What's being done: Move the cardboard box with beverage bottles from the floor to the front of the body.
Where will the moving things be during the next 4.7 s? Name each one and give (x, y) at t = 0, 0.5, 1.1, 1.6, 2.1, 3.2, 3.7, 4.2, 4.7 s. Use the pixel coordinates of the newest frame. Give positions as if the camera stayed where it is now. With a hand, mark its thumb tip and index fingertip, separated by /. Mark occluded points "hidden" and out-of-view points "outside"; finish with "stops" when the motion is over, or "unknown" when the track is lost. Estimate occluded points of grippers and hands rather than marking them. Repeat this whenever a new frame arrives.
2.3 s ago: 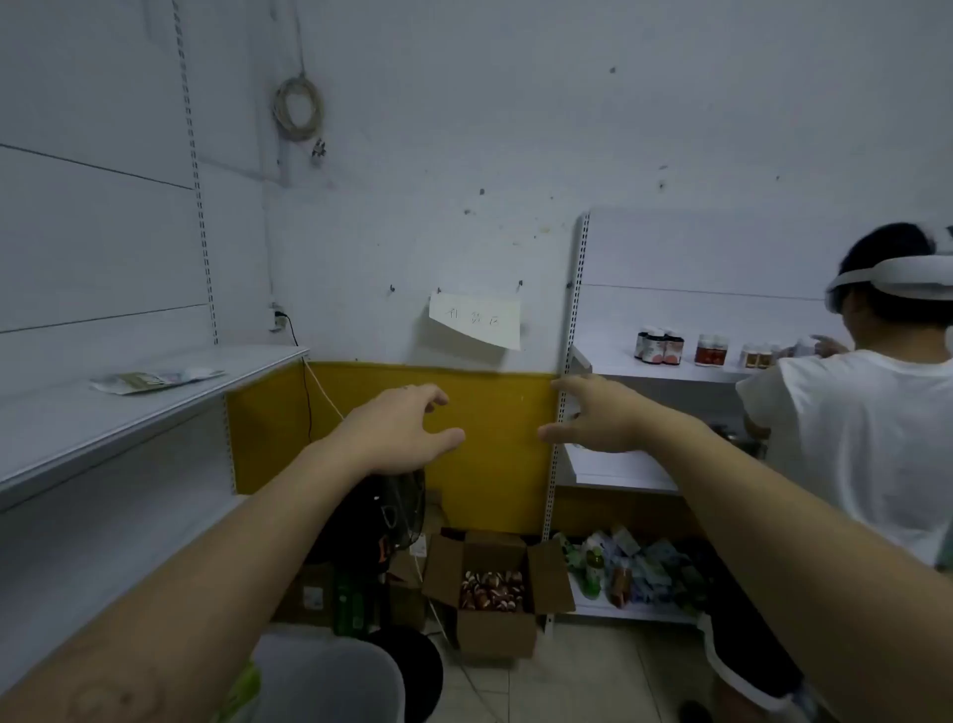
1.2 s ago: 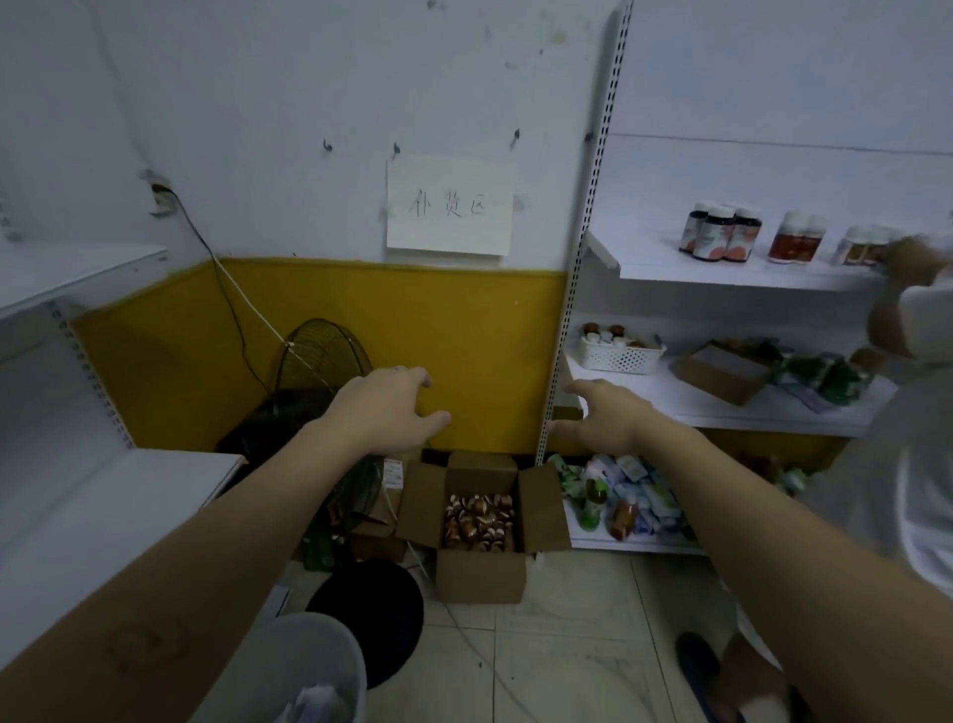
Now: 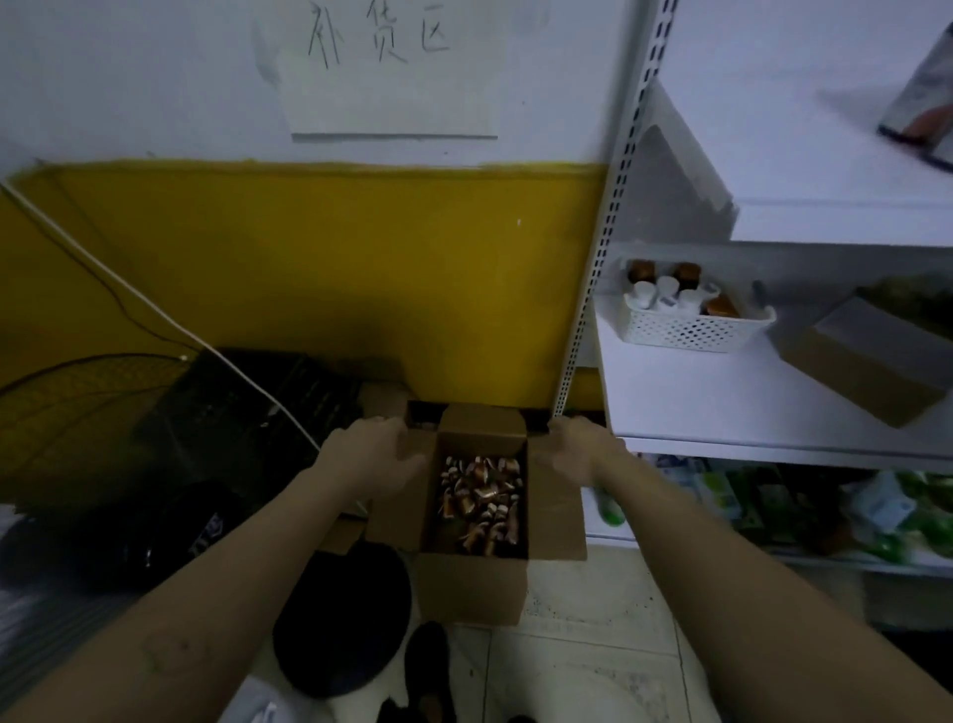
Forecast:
open cardboard box: (478, 508) (478, 508) (478, 508) (477, 499) (483, 499) (484, 499) (470, 516) (459, 460) (459, 376)
left hand: (430, 454)/(404, 425) (433, 419)/(422, 426) (455, 479)/(446, 488) (461, 492)/(455, 493) (435, 494)/(428, 500) (434, 493)/(425, 503) (411, 459)/(397, 462) (383, 384)/(373, 394) (342, 234)/(341, 246)
right hand: (533, 452)/(548, 442) (515, 435)/(540, 427) (520, 483)/(539, 480) (561, 499)/(586, 499) (516, 499)/(526, 502) (523, 498)/(524, 506) (526, 481)/(532, 488) (524, 387)/(526, 391) (537, 255)/(554, 263)

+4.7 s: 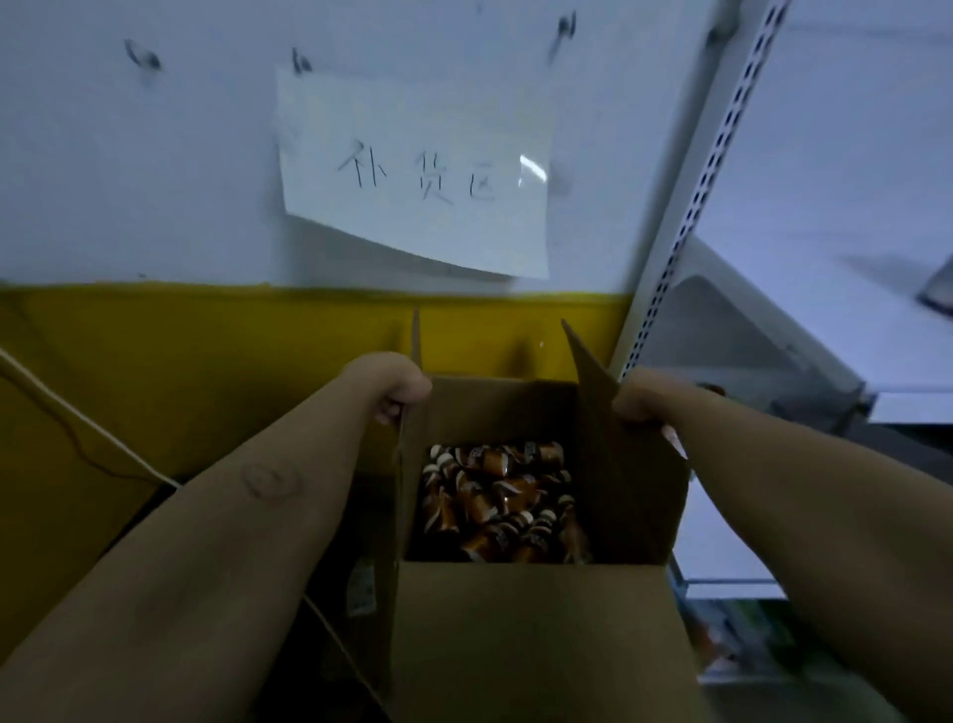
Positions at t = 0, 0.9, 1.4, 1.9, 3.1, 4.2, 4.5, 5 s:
open cardboard box: (514, 522) (583, 577) (457, 629) hidden hidden hidden outside outside
left hand: (413, 388)/(402, 396) (394, 504)/(333, 506) unknown
right hand: (621, 405)/(632, 409) (783, 396)/(758, 351) unknown

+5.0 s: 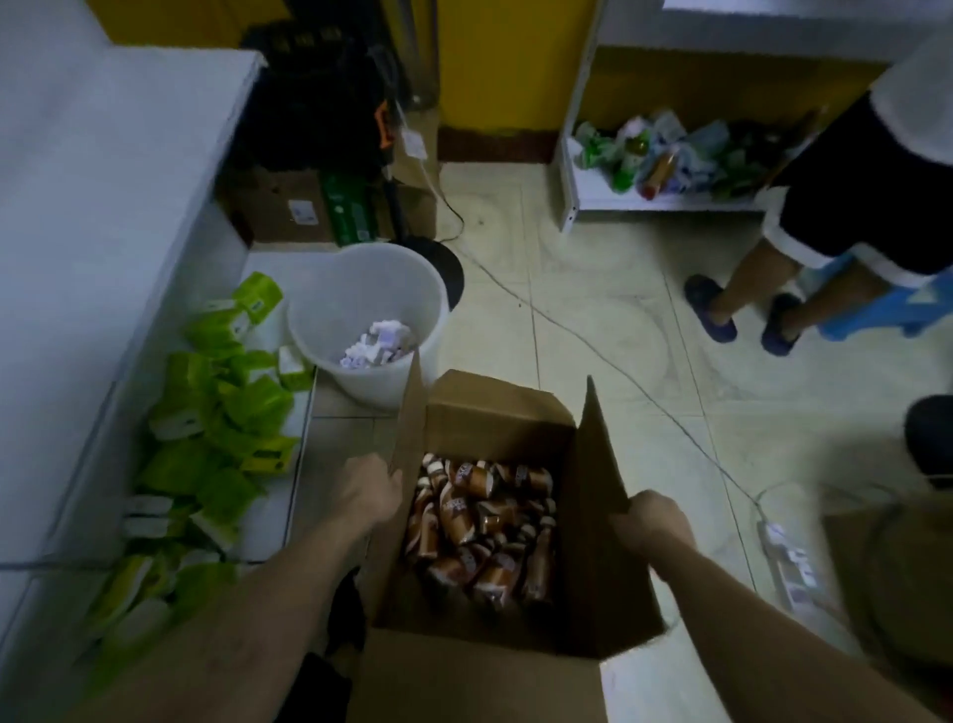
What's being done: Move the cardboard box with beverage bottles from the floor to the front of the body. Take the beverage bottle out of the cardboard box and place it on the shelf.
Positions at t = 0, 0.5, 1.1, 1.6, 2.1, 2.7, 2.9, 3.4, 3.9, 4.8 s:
brown Nescafe bottle: (459, 566) (459, 566) (459, 566) (459, 566) (459, 566) (475, 550) (468, 544) (409, 568) (135, 628) outside
brown Nescafe bottle: (539, 564) (539, 564) (539, 564) (539, 564) (530, 562) (520, 561) (513, 566) (471, 551) (239, 593) outside
left hand: (399, 466)/(375, 488) (425, 526)/(414, 548) (424, 568)/(421, 551) (475, 623)/(475, 578) (480, 558)/(473, 543) (473, 569)/(462, 547) (476, 565)/(460, 533) (431, 574)/(408, 532) (217, 608)/(141, 560) outside
right hand: (621, 517)/(626, 528) (566, 576)/(568, 580) (534, 640)/(567, 618) (514, 646)/(546, 619) (496, 562)/(519, 548) (503, 576)/(539, 571) (498, 575)/(530, 577) (454, 594)/(465, 556) (240, 641)/(266, 556) outside

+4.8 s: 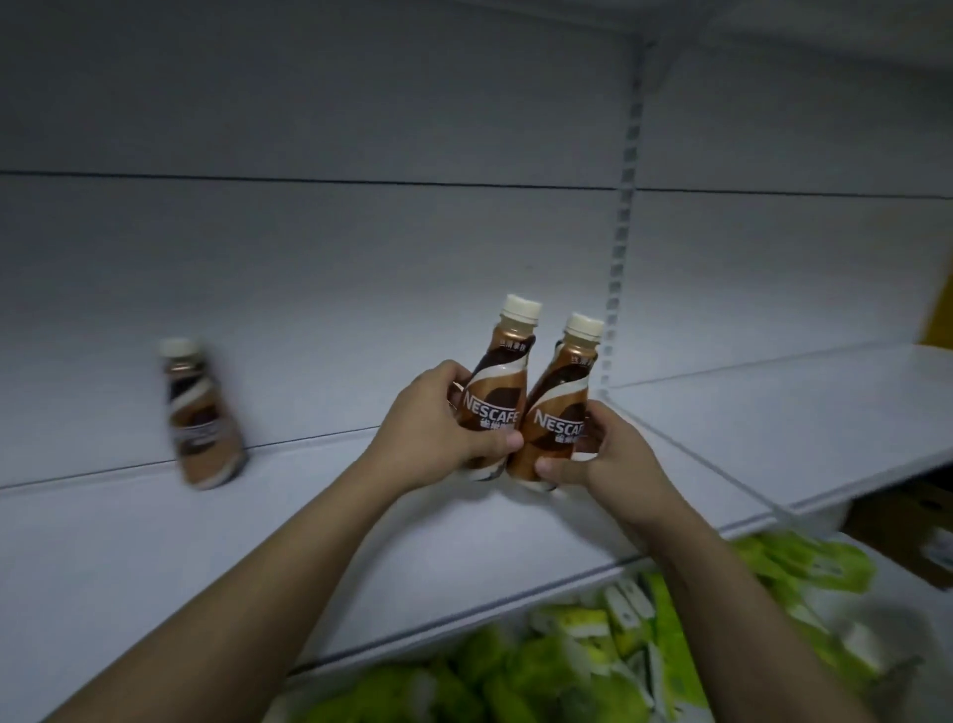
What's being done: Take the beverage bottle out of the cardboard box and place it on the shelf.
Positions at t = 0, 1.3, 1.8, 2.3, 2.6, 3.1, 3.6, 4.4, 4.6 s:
brown Nescafe bottle: (496, 391) (263, 403) (249, 400) (237, 400) (223, 405) hidden hidden hidden hidden
brown Nescafe bottle: (555, 404) (334, 399) (325, 399) (316, 399) stops
left hand: (523, 438)/(484, 392) (289, 434)/(251, 366) (280, 430)/(237, 359) (268, 426)/(255, 397) (319, 450)/(311, 405) (796, 702)/(780, 607) outside outside outside
right hand: (537, 474)/(548, 416) (319, 455)/(335, 408) (310, 454)/(323, 406) (288, 458)/(321, 405) (341, 446)/(389, 376) outside/(886, 651) outside outside outside

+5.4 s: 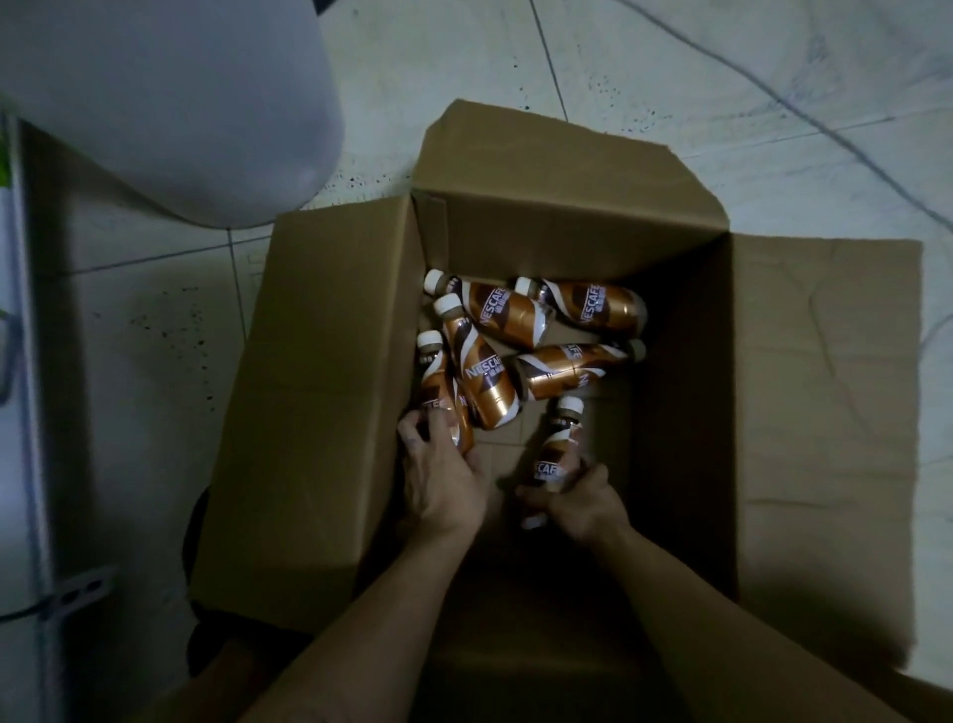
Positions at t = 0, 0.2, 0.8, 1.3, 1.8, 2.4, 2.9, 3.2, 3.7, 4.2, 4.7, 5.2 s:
brown Nescafe bottle: (442, 400) (458, 446) (472, 471) (491, 425) hidden hidden hidden hidden hidden hidden hidden hidden
brown Nescafe bottle: (552, 462) (550, 462) (544, 471) (607, 427) hidden hidden hidden hidden hidden hidden hidden hidden
left hand: (487, 446)/(454, 406) (503, 498)/(452, 438) (504, 506)/(459, 467) (550, 606)/(462, 440) unknown
right hand: (519, 490)/(577, 465) (520, 491)/(571, 471) (533, 487)/(552, 473) (593, 525)/(635, 428) unknown

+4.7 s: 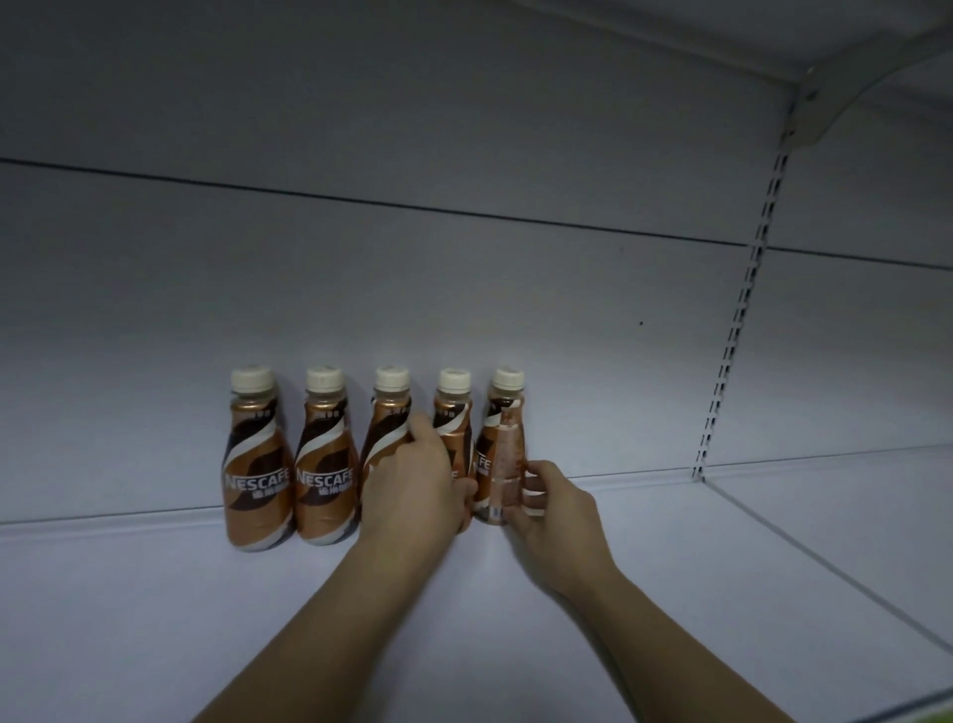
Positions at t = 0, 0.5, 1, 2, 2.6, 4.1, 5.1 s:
left hand: (475, 472)/(429, 422) (461, 472)/(440, 442) (619, 556)/(603, 487) unknown
right hand: (503, 503)/(512, 468) (485, 531)/(508, 453) (635, 551)/(674, 461) unknown

